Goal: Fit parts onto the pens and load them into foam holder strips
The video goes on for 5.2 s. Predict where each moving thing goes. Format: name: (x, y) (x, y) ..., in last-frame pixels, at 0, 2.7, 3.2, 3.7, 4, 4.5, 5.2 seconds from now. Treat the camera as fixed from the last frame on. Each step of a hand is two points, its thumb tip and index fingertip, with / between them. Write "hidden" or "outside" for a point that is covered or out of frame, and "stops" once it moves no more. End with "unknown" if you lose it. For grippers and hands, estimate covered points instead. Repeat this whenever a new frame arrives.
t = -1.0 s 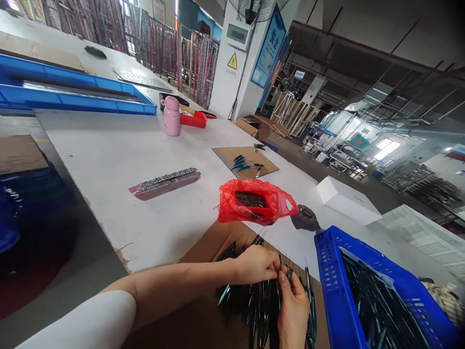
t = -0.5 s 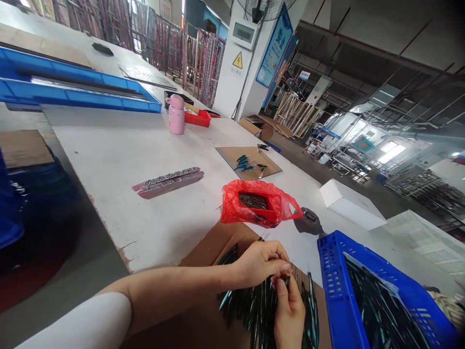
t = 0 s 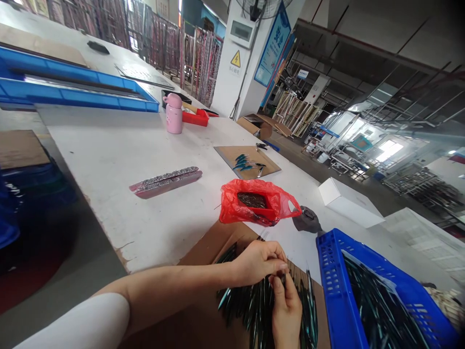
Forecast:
dark teal pen: hidden hidden hidden hidden (304, 286) (291, 274) (303, 291)
thin metal pin: hidden hidden hidden (270, 251) (288, 269) hidden hidden
left hand: (285, 268)/(284, 267) (274, 189)/(274, 190) unknown

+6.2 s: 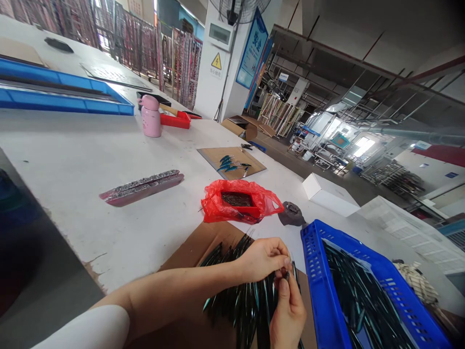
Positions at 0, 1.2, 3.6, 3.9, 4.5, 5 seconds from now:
dark teal pen: hidden hidden hidden hidden (273, 283) (272, 273)

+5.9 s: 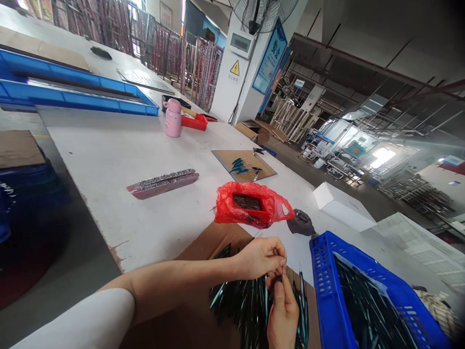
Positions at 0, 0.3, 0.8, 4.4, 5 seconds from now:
left hand: (287, 263)/(283, 259) (284, 263)/(281, 259) (283, 266)/(279, 263) (288, 250)/(287, 251) (288, 269)/(283, 269)

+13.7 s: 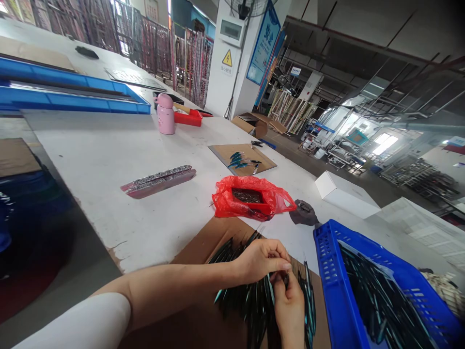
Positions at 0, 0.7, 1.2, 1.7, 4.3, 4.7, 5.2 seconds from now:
dark teal pen: hidden hidden hidden hidden (342, 273) (292, 272) (288, 273)

